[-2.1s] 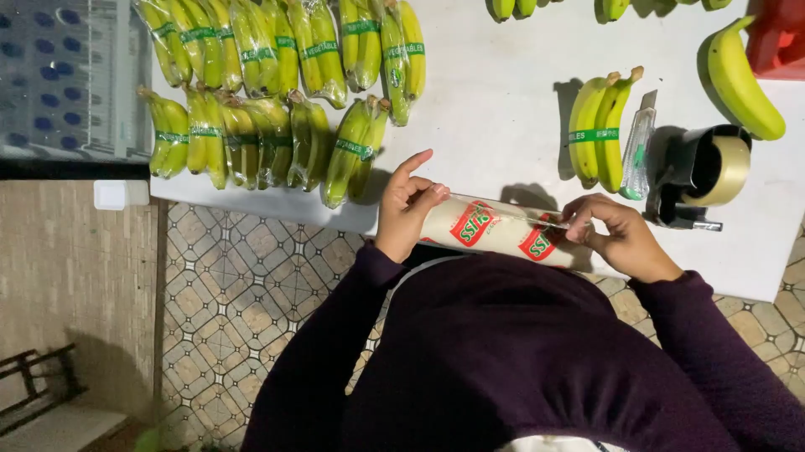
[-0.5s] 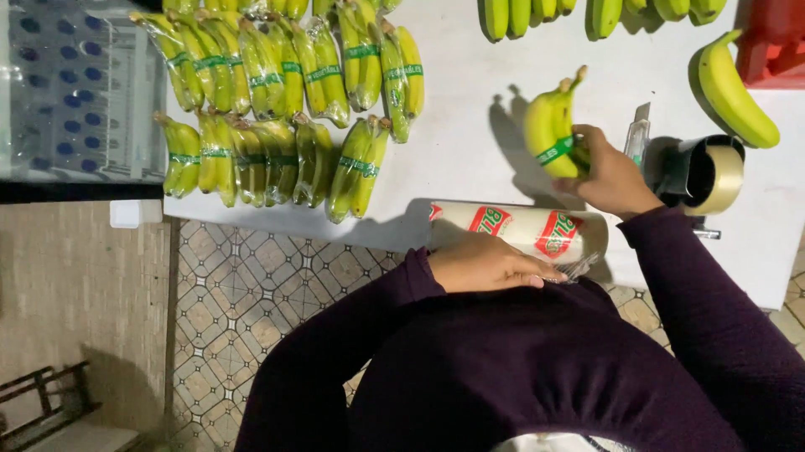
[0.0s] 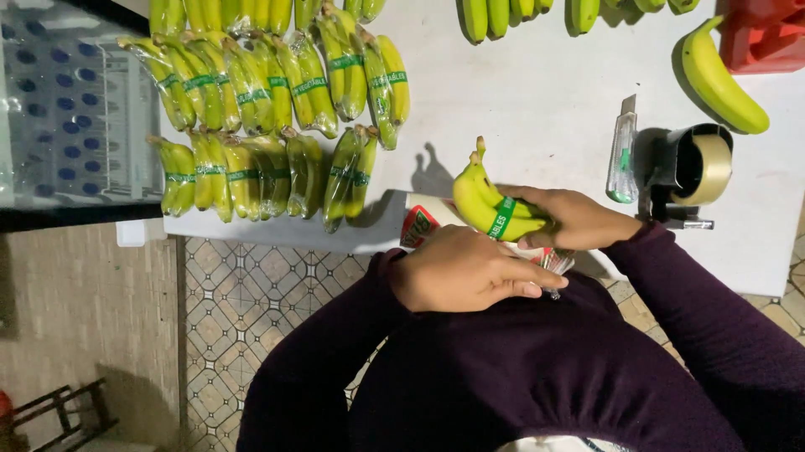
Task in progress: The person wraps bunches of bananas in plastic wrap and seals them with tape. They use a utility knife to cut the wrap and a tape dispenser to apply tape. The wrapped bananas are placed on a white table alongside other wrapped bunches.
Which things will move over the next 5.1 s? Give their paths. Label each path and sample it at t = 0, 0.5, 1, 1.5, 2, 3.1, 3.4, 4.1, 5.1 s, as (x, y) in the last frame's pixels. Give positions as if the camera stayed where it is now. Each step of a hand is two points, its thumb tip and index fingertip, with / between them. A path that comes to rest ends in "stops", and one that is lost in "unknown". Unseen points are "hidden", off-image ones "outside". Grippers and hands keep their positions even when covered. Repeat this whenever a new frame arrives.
banana bunch with green band: (498, 211) (489, 216) (485, 243) (483, 229) (482, 227) (492, 215) (486, 224) (488, 242) (503, 250)
left hand: (533, 290)/(561, 286) (527, 297)/(551, 291) (485, 172)/(487, 166) (466, 163)/(462, 174) (470, 158)/(465, 175) (480, 166)/(475, 182) (462, 175)/(452, 192) (458, 216)/(453, 220) (477, 218)/(482, 222)
right hand: (517, 248)/(494, 190) (514, 248)/(491, 200) (513, 244)/(499, 237) (510, 212)/(523, 178) (523, 189)/(523, 193) (551, 148)/(554, 156) (538, 169)/(532, 185) (541, 209)/(532, 218) (550, 231)/(549, 222)

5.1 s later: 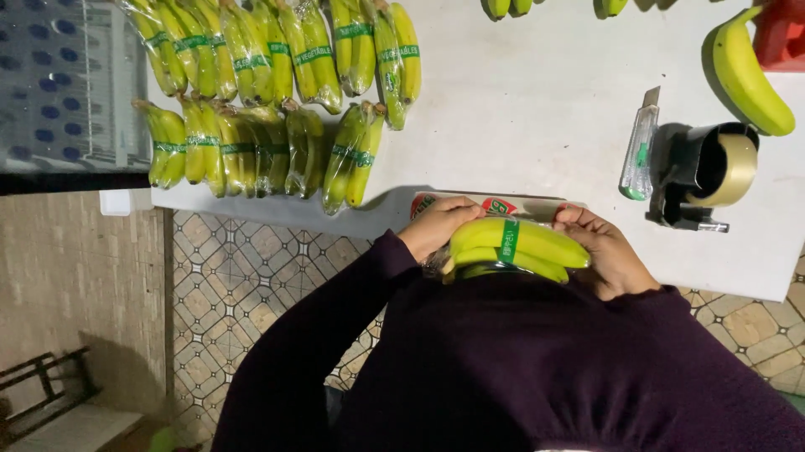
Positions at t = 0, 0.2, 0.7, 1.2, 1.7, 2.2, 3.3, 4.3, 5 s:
banana bunch with green band: (511, 247) (511, 248) (497, 246) (500, 229) (500, 219) (516, 232) (505, 190) (494, 157) (471, 160)
clear and green utility knife: (640, 146) (640, 146) (640, 146) (640, 146) (640, 146) (640, 146) (651, 133) (630, 190) (679, 144)
left hand: (485, 211)/(489, 216) (490, 214)/(492, 218) (486, 222)/(491, 213) (473, 175)/(489, 206) (440, 213)/(450, 217) (429, 172)/(429, 181) (497, 221)/(506, 159) (483, 182)/(490, 137) (483, 199)/(461, 136)
right hand: (559, 229)/(559, 219) (559, 227)/(545, 221) (504, 253)/(495, 232) (507, 268)/(505, 206) (509, 241)/(503, 214) (535, 236)/(510, 231) (617, 162)/(633, 134) (584, 198)/(572, 181) (652, 155)/(635, 133)

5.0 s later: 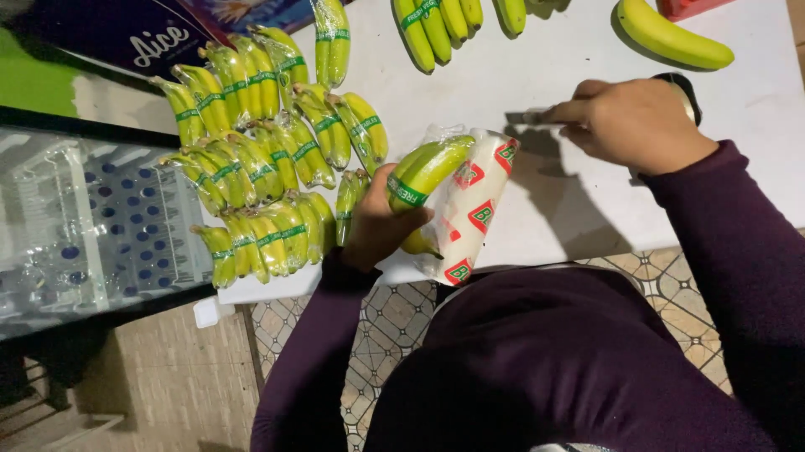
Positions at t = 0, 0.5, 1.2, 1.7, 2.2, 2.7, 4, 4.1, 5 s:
banana bunch with green band: (413, 186) (398, 178) (343, 178) (176, 149) (363, 146) (407, 153) (430, 186) (433, 184) (425, 173)
clear and green utility knife: (562, 116) (517, 192) (481, 265) (507, 170) hidden hidden (498, 168) stops
left hand: (427, 213)/(405, 171) (423, 203)/(385, 162) (380, 201)/(322, 149) (233, 150)/(147, 101) (387, 154)/(363, 113) (410, 152)/(414, 134) (446, 180)/(423, 133) (445, 177)/(426, 136) (436, 189)/(412, 129)
right hand: (569, 129)/(550, 117) (518, 180)/(497, 174) (476, 251)/(462, 257) (516, 173)/(506, 161) (492, 79)/(466, 92) (441, 78)/(444, 95) (492, 131)/(469, 110) (476, 157)/(452, 123) (494, 124)/(458, 115)

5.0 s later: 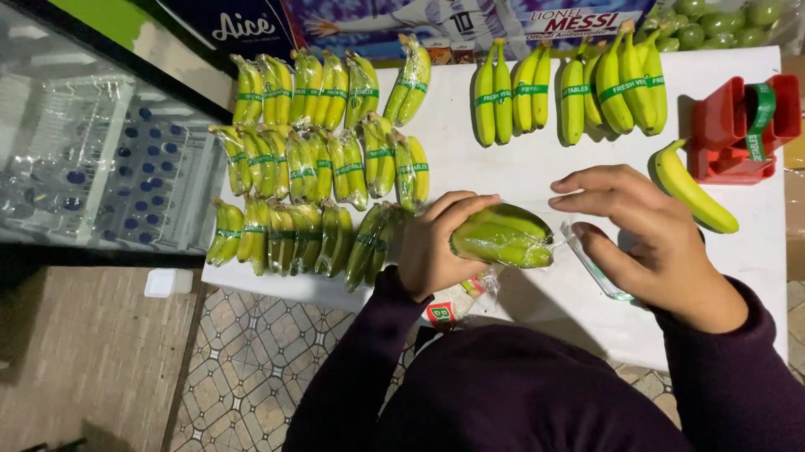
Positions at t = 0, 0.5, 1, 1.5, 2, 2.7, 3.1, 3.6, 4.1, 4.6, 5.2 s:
banana bunch with green band: (491, 239) (488, 242) (484, 244) (479, 244) (474, 242) (475, 231) (479, 227) (483, 227) (488, 223) (483, 224) (481, 226)
left hand: (492, 254)/(497, 200) (481, 243)/(489, 197) (479, 243)/(487, 199) (496, 256)/(497, 207) (500, 258)/(502, 212) (496, 242)/(503, 211) (508, 250)/(501, 219) (526, 228)/(515, 207) (513, 230)/(501, 205) stops
right hand: (582, 226)/(557, 209) (608, 204)/(590, 214) (544, 245)/(513, 225) (563, 234)/(543, 239) (587, 188)/(569, 195) (574, 200)/(536, 161) (556, 159)/(553, 168) (540, 178)/(524, 196) (533, 194)/(555, 172) (540, 194)/(557, 179) (536, 200)/(548, 187)

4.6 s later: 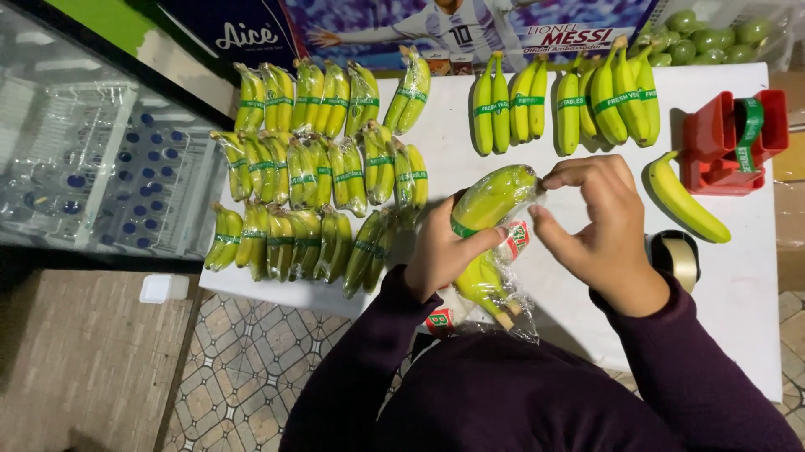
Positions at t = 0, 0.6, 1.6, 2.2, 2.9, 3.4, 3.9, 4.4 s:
banana bunch with green band: (481, 230) (478, 231) (477, 228) (478, 229) (486, 245) (503, 254) (497, 245) (501, 247)
left hand: (503, 236)/(490, 209) (504, 238)/(492, 210) (496, 236)/(483, 187) (490, 239)/(484, 187) (513, 256)/(511, 217) (522, 268)/(513, 244) (502, 240)/(524, 244) (505, 242)/(532, 256)
right hand: (535, 201)/(551, 187) (532, 207)/(543, 194) (524, 210)/(547, 203) (567, 196)/(571, 207) (587, 162)/(501, 156) (573, 225)/(549, 175) (674, 294)/(664, 302) (697, 334)/(704, 335)

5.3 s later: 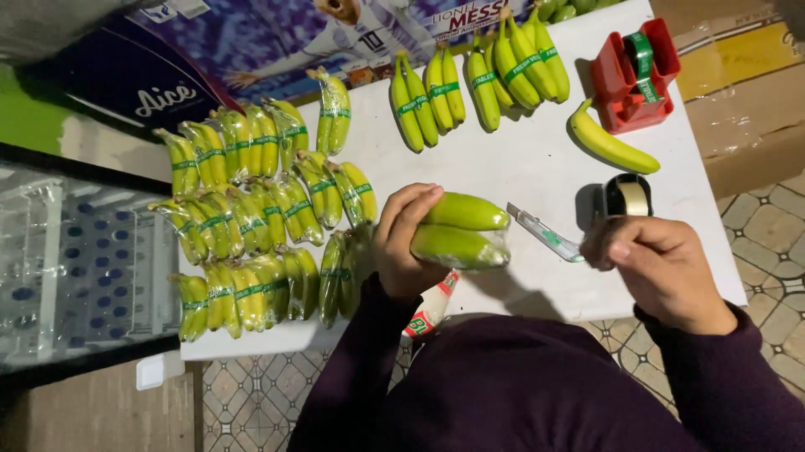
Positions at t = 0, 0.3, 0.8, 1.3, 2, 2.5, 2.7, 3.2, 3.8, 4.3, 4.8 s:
banana bunch with green band: (447, 232) (440, 251) (440, 259) (447, 263) (462, 250) (439, 217) (439, 218) (434, 223) (413, 221) (395, 220) (409, 220)
left hand: (454, 228)/(439, 191) (434, 218)/(428, 213) (432, 261)/(424, 236) (442, 289)/(431, 231) (482, 253)/(466, 204) (436, 207)/(453, 209) (429, 198)/(450, 206) (434, 202)/(441, 213) (413, 201)/(402, 206) (398, 209)/(375, 205) (406, 200)/(403, 203)
right hand: (611, 248)/(615, 269) (526, 265)/(550, 289) (506, 270)/(519, 284) (514, 274)/(513, 285) (517, 222)/(495, 153) (511, 224)/(499, 189) (515, 219)/(523, 192) (500, 194)/(498, 203) (491, 213)/(491, 210) (505, 184)/(512, 195) (476, 186)/(482, 198)

